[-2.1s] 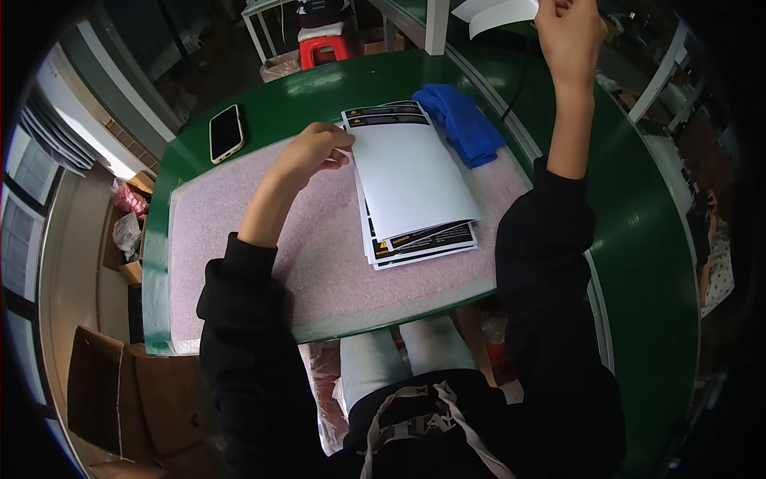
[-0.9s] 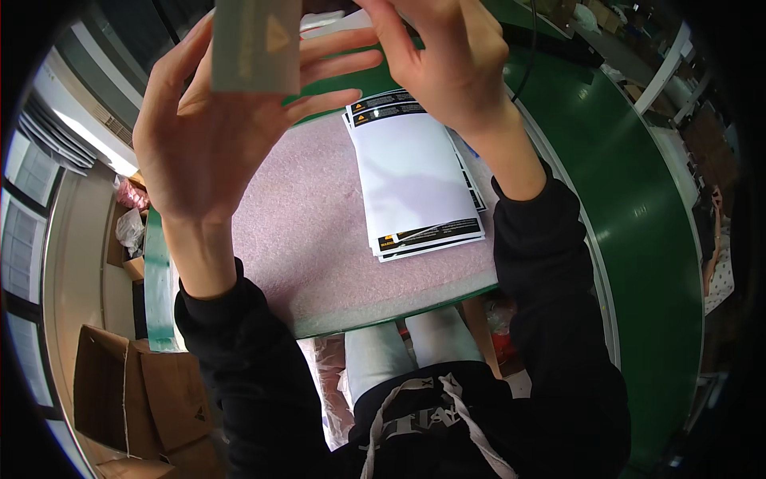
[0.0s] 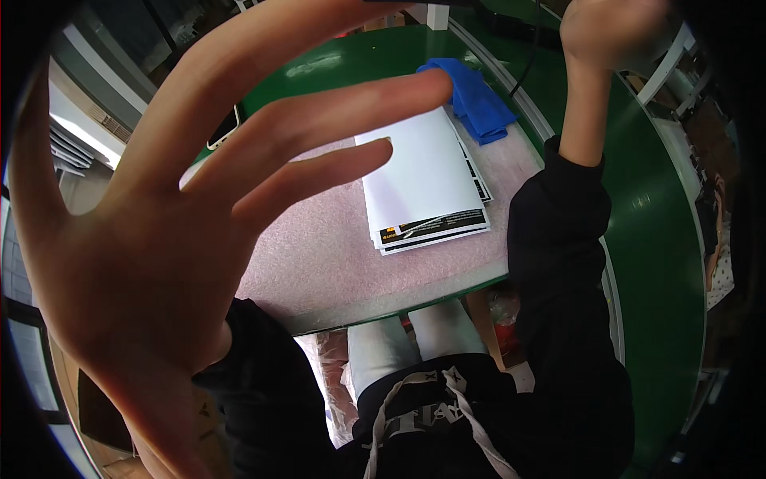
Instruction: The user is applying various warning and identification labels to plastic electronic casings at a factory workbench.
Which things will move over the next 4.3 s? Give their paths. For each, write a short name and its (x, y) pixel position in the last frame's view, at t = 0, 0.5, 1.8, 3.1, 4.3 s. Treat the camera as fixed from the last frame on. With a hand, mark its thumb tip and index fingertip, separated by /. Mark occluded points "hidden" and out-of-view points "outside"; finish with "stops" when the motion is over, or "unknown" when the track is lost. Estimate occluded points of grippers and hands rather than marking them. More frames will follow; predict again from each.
long black plastic casing: hidden hidden (505, 54) (586, 79) (588, 93)
black warning label: hidden hidden hidden (264, 56) (298, 61)
black warning label: (388, 8) (462, 45) (166, 31) (284, 122) (292, 111)
left hand: (60, 362)/(48, 127) outside/(597, 4) (299, 454)/outside (261, 184)/(242, 90) (281, 196)/(265, 98)

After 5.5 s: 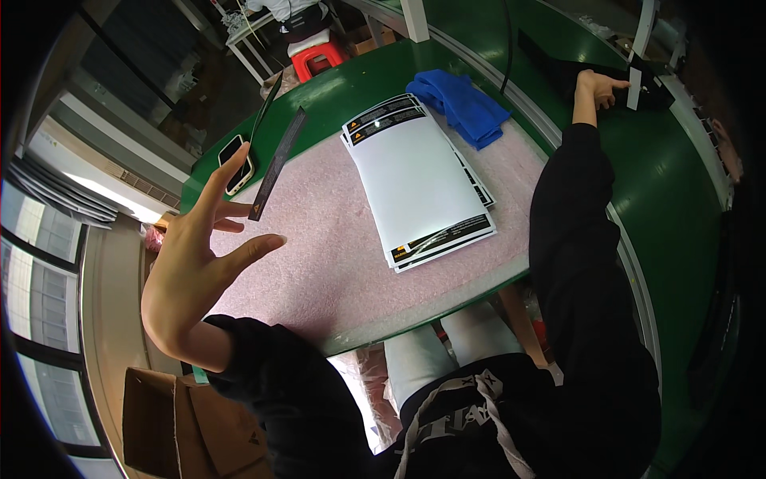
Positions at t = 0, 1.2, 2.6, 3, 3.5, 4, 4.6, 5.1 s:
long black plastic casing: (589, 75) hidden (205, 92) (338, 242) (337, 207) (358, 224) (365, 254) (352, 264)
black warning label: (266, 108) hidden (146, 473) (178, 361) (174, 315) (175, 362) (211, 422) (214, 430)
black warning label: (276, 164) hidden (108, 434) (169, 318) (170, 274) (175, 314) (215, 355) (211, 364)
black warning label: (634, 87) hidden (614, 171) (467, 293) (281, 339) (671, 107) (525, 320) (461, 361)

